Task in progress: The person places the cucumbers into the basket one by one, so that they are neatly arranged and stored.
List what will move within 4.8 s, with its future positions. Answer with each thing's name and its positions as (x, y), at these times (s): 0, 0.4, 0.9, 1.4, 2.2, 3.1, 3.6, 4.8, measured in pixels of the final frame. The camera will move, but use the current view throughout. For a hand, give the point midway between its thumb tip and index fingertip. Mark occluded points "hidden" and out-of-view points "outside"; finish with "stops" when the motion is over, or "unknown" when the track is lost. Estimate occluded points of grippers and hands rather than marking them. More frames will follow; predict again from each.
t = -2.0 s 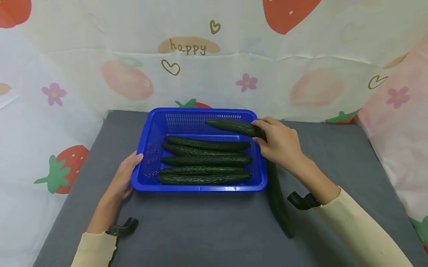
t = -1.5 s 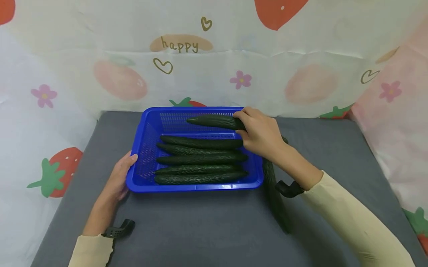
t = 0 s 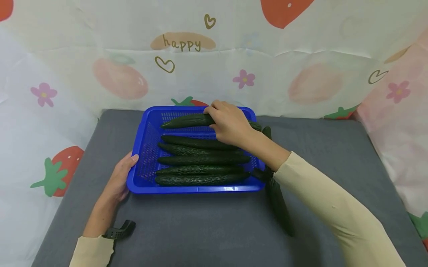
dark green cucumber: (211, 120) (206, 134) stops
right hand: (206, 121) (209, 121) (226, 122) (240, 130) (266, 141) (264, 153) (263, 157) (261, 158)

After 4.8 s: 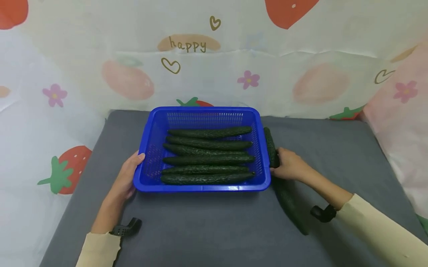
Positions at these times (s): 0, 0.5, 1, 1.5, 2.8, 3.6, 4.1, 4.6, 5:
long thick dark green cucumber: (278, 182) (280, 182) (290, 183) (291, 183) (299, 161) (278, 136) (249, 131) (231, 131) (222, 129)
right hand: (265, 158) (267, 162) (277, 159) (277, 167) (286, 153) (268, 133) (241, 128) (222, 130) (214, 129)

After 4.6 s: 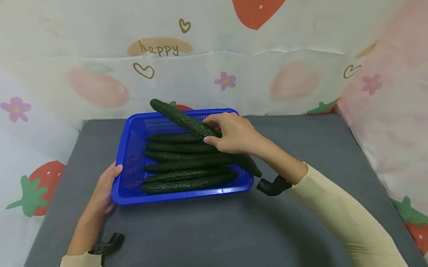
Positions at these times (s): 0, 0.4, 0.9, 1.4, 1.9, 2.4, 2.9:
long thick dark green cucumber: (209, 134) (200, 133) (187, 135) (186, 163) stops
right hand: (201, 133) (192, 132) (180, 134) (179, 132) (200, 133) (212, 132) (220, 135)

